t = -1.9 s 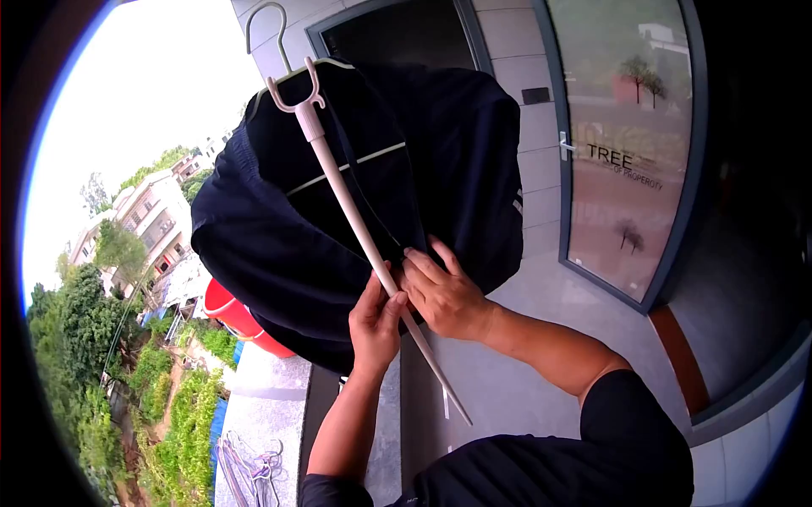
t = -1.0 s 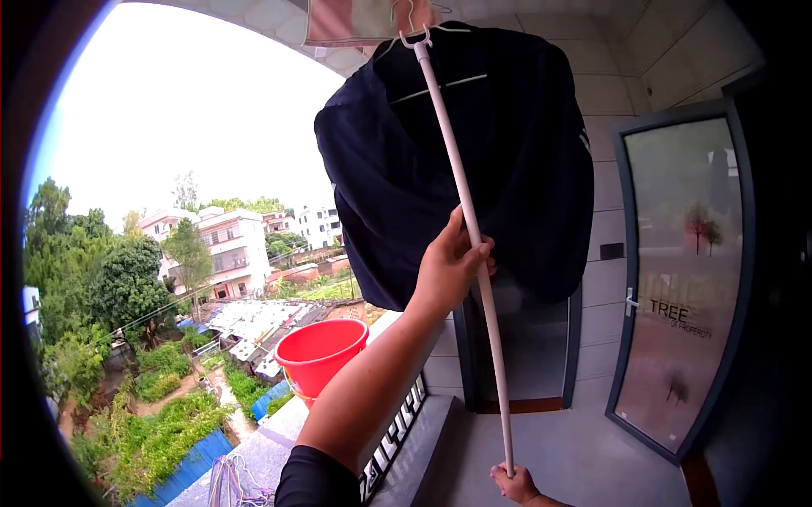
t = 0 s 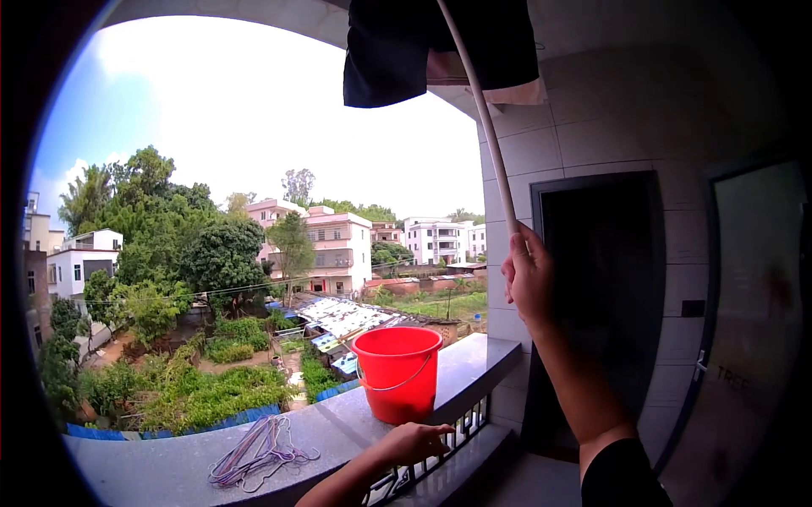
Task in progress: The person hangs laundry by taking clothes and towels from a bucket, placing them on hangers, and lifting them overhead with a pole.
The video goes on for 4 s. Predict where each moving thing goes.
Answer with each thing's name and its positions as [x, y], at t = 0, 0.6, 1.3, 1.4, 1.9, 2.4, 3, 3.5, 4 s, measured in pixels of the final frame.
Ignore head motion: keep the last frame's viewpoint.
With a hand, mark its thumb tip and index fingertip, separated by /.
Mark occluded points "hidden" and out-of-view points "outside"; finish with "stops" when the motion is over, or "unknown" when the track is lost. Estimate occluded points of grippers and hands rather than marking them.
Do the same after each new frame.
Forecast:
navy shorts with white stripes: [431, 41] outside outside [363, 2] hidden hidden hidden hidden hidden
pale pink forked clothes pole: [485, 114] [385, 26] [302, 58] [304, 102] [348, 380] [173, 400] [170, 495] [168, 468] [164, 498]
left hand: [445, 450]/[452, 432] [379, 495]/[391, 479] outside outside [309, 500]/[304, 478] [221, 422]/[220, 419] outside/[173, 499] [179, 506]/[171, 498] outside
right hand: [514, 235]/[505, 226] [449, 130]/[446, 133] [377, 100]/[376, 110] [372, 144]/[371, 149] [350, 477]/[355, 485] [390, 478]/[391, 471] [409, 355]/[412, 356] [398, 353]/[400, 346] [396, 377]/[393, 374]

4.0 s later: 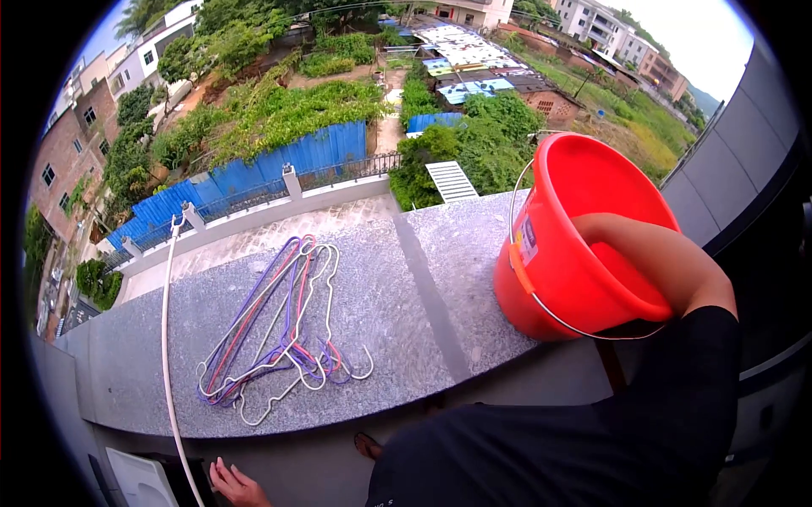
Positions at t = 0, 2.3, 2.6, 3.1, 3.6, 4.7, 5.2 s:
black boxer briefs: hidden [779, 301] [748, 438] [564, 483] outside outside outside
grey-brown garment: hidden [637, 115] [587, 285] [549, 325] stops
left hand: [227, 468]/[214, 459] [738, 332]/[760, 255] [662, 306]/[689, 279] [555, 403]/[606, 386] outside outside outside

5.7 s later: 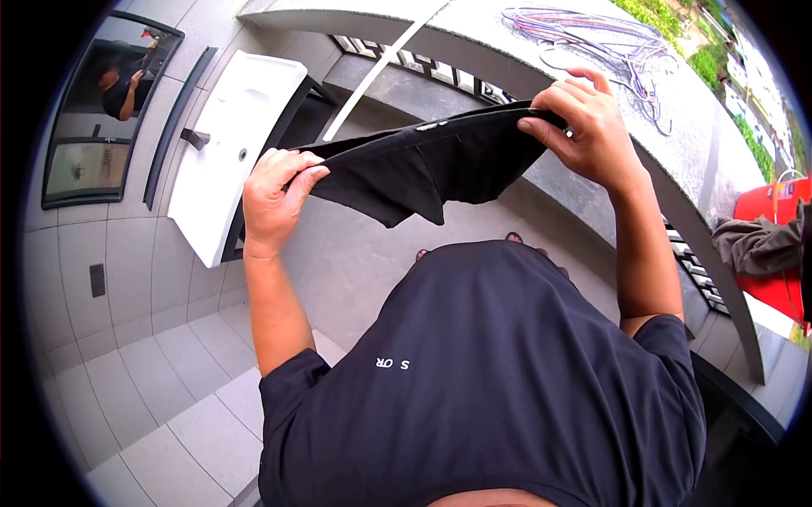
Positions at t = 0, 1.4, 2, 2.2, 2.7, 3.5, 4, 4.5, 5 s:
black boxer briefs: [425, 165] [458, 236] [463, 211] [468, 215] [445, 210] [449, 170] [473, 180] [479, 216] [483, 190]
left hand: [326, 171]/[315, 162] [365, 258]/[363, 240] [385, 235]/[374, 199] [463, 229]/[457, 191] [390, 184]/[393, 155] [344, 194]/[354, 164] [361, 149]/[365, 133] [368, 224]/[367, 215] [382, 219]/[365, 205]
right hand: [532, 121]/[548, 113] [588, 223]/[589, 212] [535, 192]/[530, 182] [477, 214]/[463, 195] [516, 197]/[508, 179] [575, 169]/[564, 151] [589, 132]/[578, 123] [605, 207]/[607, 207] [601, 183]/[604, 183]

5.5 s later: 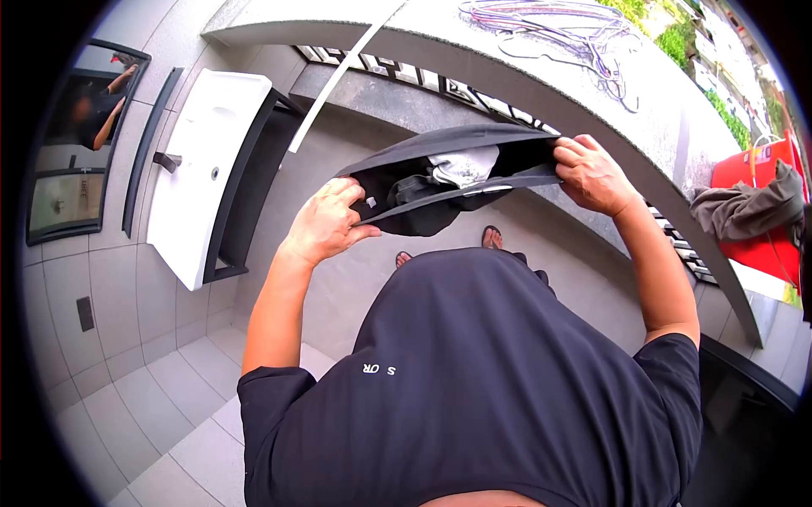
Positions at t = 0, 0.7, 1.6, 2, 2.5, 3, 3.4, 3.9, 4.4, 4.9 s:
black boxer briefs: [450, 177] [473, 193] [443, 168] [399, 222] [428, 199] [402, 223] [376, 187] [345, 121] [379, 161] [362, 176]
pale green wire hanger: hidden hidden [596, 34] [596, 34] [616, 29] [656, 39] [521, 81] [609, 320] [423, 128] [419, 188]
left hand: [374, 235]/[351, 223] [423, 153]/[414, 121] [328, 149]/[331, 129] [373, 199]/[372, 181] [370, 200]/[370, 180] [362, 193]/[363, 171] [324, 149]/[321, 121] unknown
right hand: [566, 185]/[567, 181] [492, 163]/[476, 175] [560, 115]/[564, 108] [609, 72]/[596, 77] [657, 59]/[646, 50] [680, 64]/[664, 42] [581, 79]/[568, 90] [755, 196]/[656, 198] [487, 157]/[498, 171] [443, 203]/[484, 202]

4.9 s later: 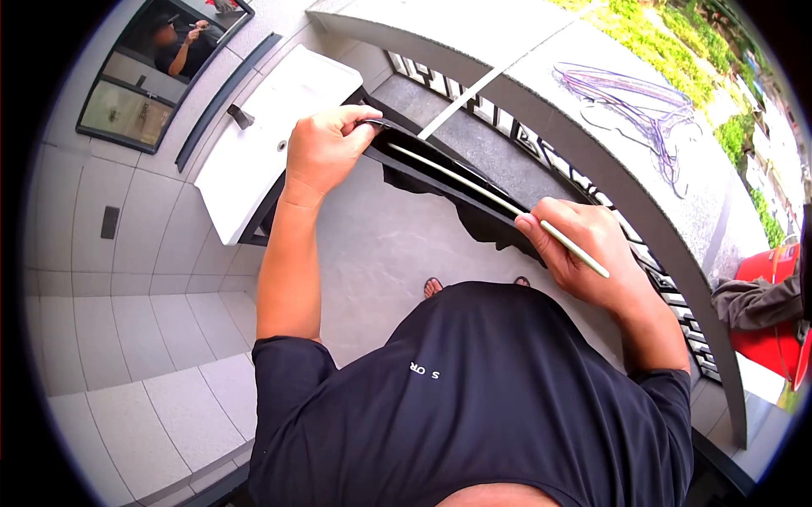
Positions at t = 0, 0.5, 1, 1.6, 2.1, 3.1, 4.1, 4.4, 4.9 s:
black boxer briefs: [457, 188] [494, 229] [492, 221] [503, 185] [463, 200] [479, 220] [464, 207] [464, 198] [498, 207]
pale green wire hanger: [514, 209] [524, 215] [472, 145] [413, 116] [425, 138] [475, 142] [506, 134] [509, 134] [538, 134]
left hand: [367, 127]/[372, 113] [375, 156]/[376, 127] [344, 166]/[340, 153] [287, 174]/[285, 159] [310, 183]/[306, 167] [340, 174]/[335, 161] [294, 156]/[304, 178] [294, 154]/[304, 173] [263, 151]/[294, 124]
right hand: [522, 229]/[552, 238] [535, 227]/[565, 234] [660, 154]/[617, 153] [661, 162]/[660, 156] [677, 165]/[641, 138] [638, 194]/[635, 183] [679, 213]/[673, 207] [680, 214]/[676, 207] [694, 224]/[683, 218]

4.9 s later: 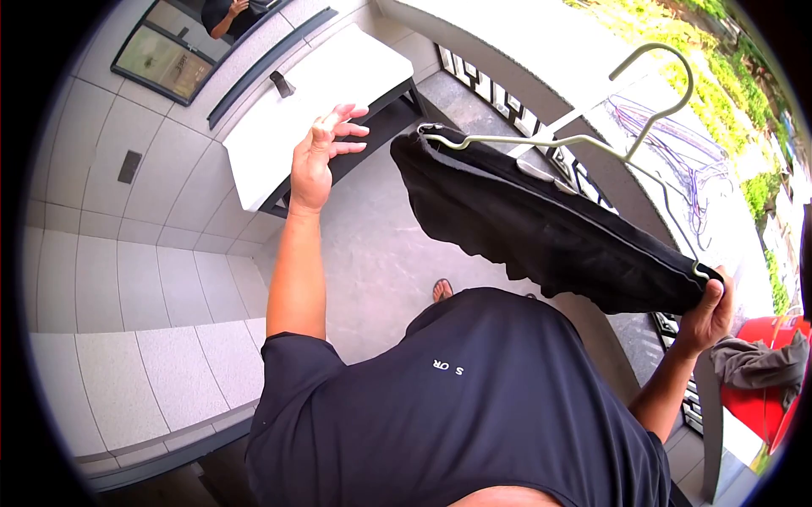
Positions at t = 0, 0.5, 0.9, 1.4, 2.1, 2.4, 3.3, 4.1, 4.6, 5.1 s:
pale pink forked clothes pole: [571, 117] [571, 117] [571, 117] [571, 117] [571, 117] [550, 84] [478, 26] [327, 65] outside hidden
black boxer briefs: [539, 228] [580, 235] [572, 224] [528, 225] [398, 200] [333, 217] [201, 217] [189, 28] hidden hidden
pale green wire hanger: [603, 171] [536, 135] [519, 120] [542, 151] [332, 181] [229, 199] [126, 216] hidden hidden hidden
left hand: [319, 124]/[353, 102] [369, 140]/[368, 116] [365, 136]/[366, 118] [414, 172]/[394, 107] [290, 184]/[298, 187] [190, 209]/[211, 211] [102, 213]/[120, 207] unknown
right hand: [716, 282]/[706, 273] [708, 264]/[704, 256] [720, 264]/[699, 227] [650, 246]/[658, 241] [555, 115]/[570, 128] [544, 91]/[541, 105] [490, 157]/[487, 158] [520, 262]/[527, 271] [554, 228]/[540, 245] [546, 208]/[545, 195]

